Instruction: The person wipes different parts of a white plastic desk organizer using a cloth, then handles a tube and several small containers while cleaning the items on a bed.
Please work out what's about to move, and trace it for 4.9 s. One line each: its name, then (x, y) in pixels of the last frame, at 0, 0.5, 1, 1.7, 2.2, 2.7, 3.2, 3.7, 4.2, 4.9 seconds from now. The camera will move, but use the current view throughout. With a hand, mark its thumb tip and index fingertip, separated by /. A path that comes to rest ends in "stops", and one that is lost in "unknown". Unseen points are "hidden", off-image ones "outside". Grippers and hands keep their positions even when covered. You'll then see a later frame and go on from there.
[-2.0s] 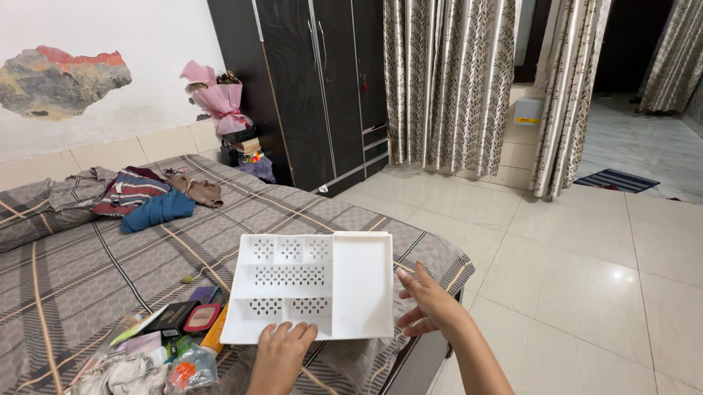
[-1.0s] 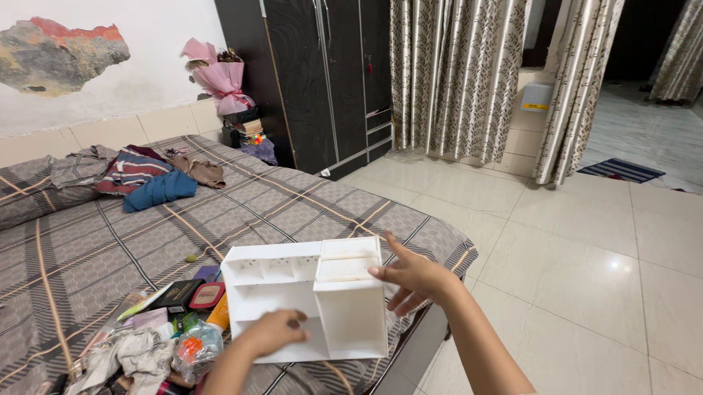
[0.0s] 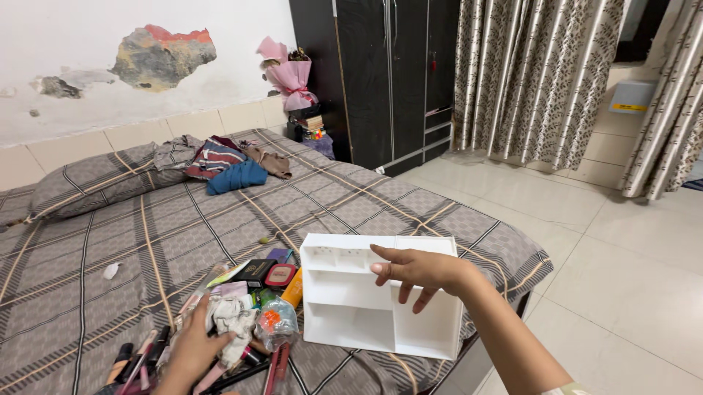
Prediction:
white plastic desk organizer: (380, 294) (380, 294) (378, 287) (378, 289) (377, 285) (390, 274) (389, 268) (390, 270) (385, 270) (390, 274)
crumpled off-white cloth: (231, 323) (371, 225) (405, 243) (412, 248) (412, 246) (398, 240) (388, 239) (400, 230) (416, 246) (403, 238)
left hand: (229, 336)/(204, 293) (361, 233)/(355, 209) (420, 265)/(425, 249) (430, 273)/(438, 265) (390, 278)/(406, 245) (378, 269)/(395, 250) (410, 265)/(399, 246) (399, 253)/(393, 235) (399, 260)/(401, 248) (401, 265)/(397, 245)
right hand: (372, 265)/(377, 245) (468, 232)/(459, 216) (446, 311)/(442, 259) (456, 306)/(447, 263) (439, 311)/(454, 261) (417, 330)/(406, 276) (437, 324)/(416, 265) (439, 330)/(432, 273) (427, 327)/(428, 272) (424, 333)/(431, 274)

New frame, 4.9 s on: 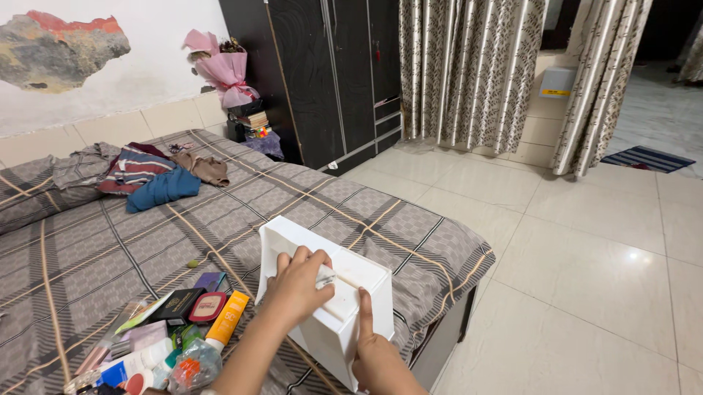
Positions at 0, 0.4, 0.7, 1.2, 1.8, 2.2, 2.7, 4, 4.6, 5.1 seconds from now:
crumpled off-white cloth: (322, 276) (322, 279) (323, 278) (321, 277) (297, 302) (325, 285) (326, 288) (307, 287) (299, 266) (314, 254)
left hand: (333, 296)/(328, 271) (336, 302)/(328, 267) (336, 304)/(329, 268) (335, 304)/(327, 268) (336, 305)/(343, 289) (323, 289)/(334, 282) (333, 303)/(329, 280) (315, 298)/(319, 274) (339, 267)/(347, 248) (387, 279)/(387, 261)
right hand: (367, 367)/(373, 295) (367, 365)/(370, 294) (370, 363)/(369, 295) (377, 359)/(366, 293) (373, 358)/(370, 294) (374, 356)/(372, 290) (375, 360)/(367, 289) (378, 357)/(366, 289) (377, 360)/(364, 281) (410, 309)/(422, 267)

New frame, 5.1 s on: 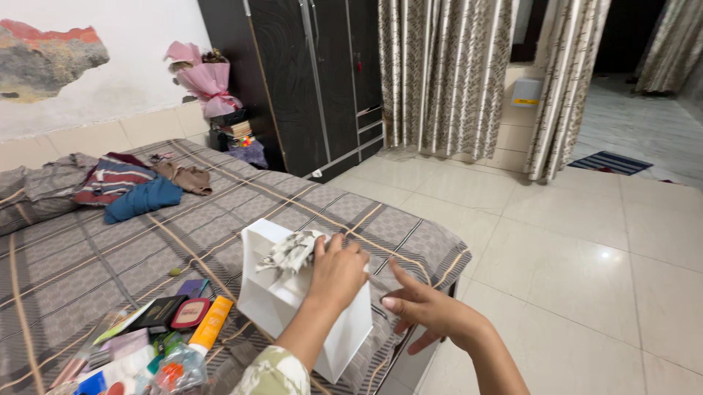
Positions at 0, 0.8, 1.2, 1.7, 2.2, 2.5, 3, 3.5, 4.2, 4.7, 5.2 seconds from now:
crumpled off-white cloth: (294, 255) (298, 262) (290, 264) (290, 264) (290, 264) (290, 264) (321, 264) (309, 257) (299, 251) (238, 326) (274, 344)
left hand: (366, 276)/(365, 259) (325, 232)/(324, 241) (287, 263)/(284, 265) (336, 319)/(312, 321) (252, 262)/(240, 266) (212, 268)/(196, 266) (343, 281)/(343, 263) (309, 270)/(310, 254) (295, 273)/(299, 256) (241, 281)/(249, 287) (284, 289)/(287, 283)
right hand: (386, 301)/(398, 263) (328, 323)/(329, 266) (323, 344)/(324, 274) (327, 362)/(324, 280) (312, 357)/(332, 278) (316, 339)/(346, 270) (347, 297)/(364, 231) (362, 278)/(340, 230) (364, 329)/(346, 270) (356, 342)/(349, 273) (324, 356)/(352, 273)

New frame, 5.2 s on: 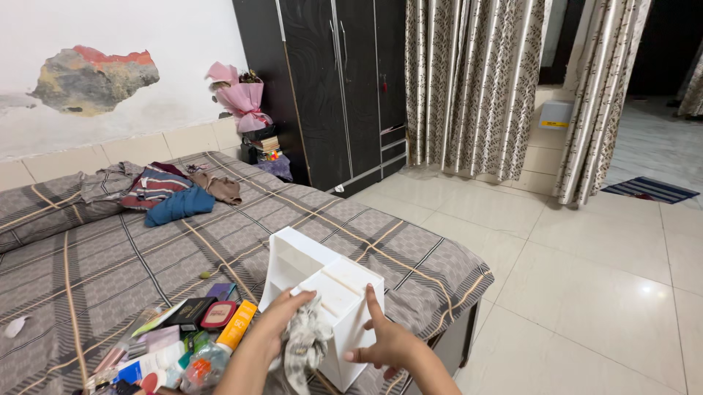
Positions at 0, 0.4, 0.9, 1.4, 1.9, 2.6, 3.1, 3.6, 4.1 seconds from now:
white plastic desk organizer: (324, 305) (319, 287) (332, 314) (333, 292) stops
crumpled off-white cloth: (303, 342) (301, 304) (252, 350) (278, 330) (257, 366) (107, 384) outside stops
orange tube with white cap: (236, 327) (236, 327) (236, 327) (236, 327) (236, 327) (236, 327) (236, 327) (249, 320) (214, 300)
left hand: (312, 294)/(314, 289) (316, 270)/(329, 248) (274, 324)/(283, 314) (289, 304)/(283, 299) (251, 318)/(261, 329) (65, 351)/(65, 346) (155, 357)/(154, 340) (249, 342)/(236, 337) (190, 302)/(199, 305)
right hand: (347, 360)/(377, 283) (375, 328)/(394, 283) (373, 319)/(394, 272) (342, 368)/(352, 307) (325, 368)/(335, 315) (256, 383)/(252, 324) (260, 342)/(237, 315) (284, 334)/(261, 327) (296, 313)/(282, 293)

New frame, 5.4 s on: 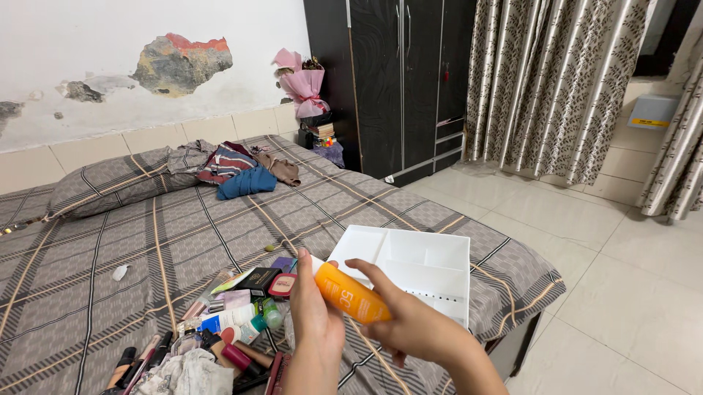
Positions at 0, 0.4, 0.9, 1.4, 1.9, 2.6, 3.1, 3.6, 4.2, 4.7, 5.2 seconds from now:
crumpled off-white cloth: (187, 375) (187, 375) (187, 375) (187, 375) (206, 362) (341, 342) (340, 349) (356, 328) (353, 315) (311, 319) (311, 319)
orange tube with white cap: (347, 292) (346, 294) (340, 289) (327, 387) (326, 388) outside (333, 349) (332, 329) (328, 319) (328, 337) (312, 322)
clear plastic bag with small orange items: (287, 325) (287, 325) (287, 325) (287, 325) (287, 325) (287, 325) (287, 325) (287, 325) (287, 325) (283, 281) (275, 288)
left hand: (296, 255)/(316, 256) (305, 261)/(322, 270) (295, 298)/(305, 298) outside/(325, 394) (207, 383)/(191, 365) (339, 369)/(331, 359) (348, 382)/(336, 371) (348, 363)/(344, 348) (335, 359)/(343, 342) (291, 333)/(284, 312) (320, 336)/(305, 332)
right hand: (367, 334)/(350, 264) (373, 332)/(355, 269) (408, 298)/(403, 262) (374, 384)/(345, 320) outside/(335, 394) outside outside outside/(359, 352) (352, 389)/(347, 368) outside/(348, 377) (376, 369)/(365, 336)

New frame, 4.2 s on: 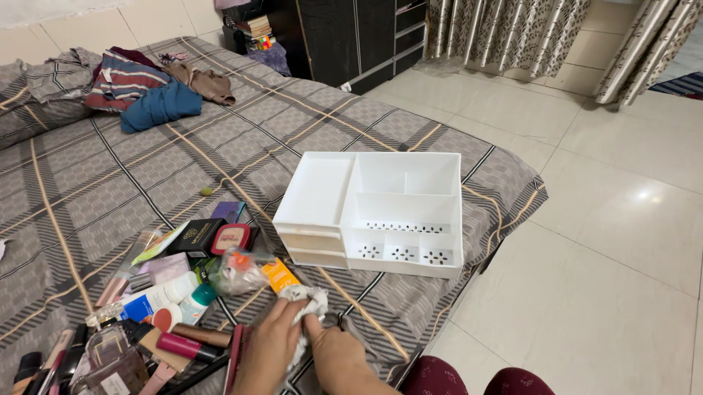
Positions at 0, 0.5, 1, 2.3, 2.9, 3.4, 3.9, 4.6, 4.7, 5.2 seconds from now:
crumpled off-white cloth: (305, 306) (222, 349) (222, 349) (222, 349) (222, 349) (264, 313) (239, 302) (259, 296) (244, 293) (219, 293)
orange tube with white cap: (282, 279) (285, 301) (265, 279) (315, 304) (353, 302) (335, 308) (305, 315) (303, 317) (310, 318) (288, 299)
clear plastic bag with small orange items: (238, 272) (196, 258) (179, 272) stops
left hand: (298, 323)/(304, 302) (235, 305)/(220, 282) (277, 294)/(259, 290) (261, 289)/(275, 268) (265, 267)/(257, 257) (277, 290)/(243, 274) (256, 247)/(269, 263) (275, 234)/(288, 240) (257, 241)/(267, 240) (216, 226)/(233, 228)
right hand: (323, 346)/(314, 323) (338, 363)/(316, 332) (348, 331)/(331, 290) (386, 348)/(354, 250) (368, 338)/(330, 256) (353, 347)/(310, 278) (325, 348)/(286, 284) (334, 350)/(310, 291) (333, 343)/(312, 288) (317, 347)/(311, 279)

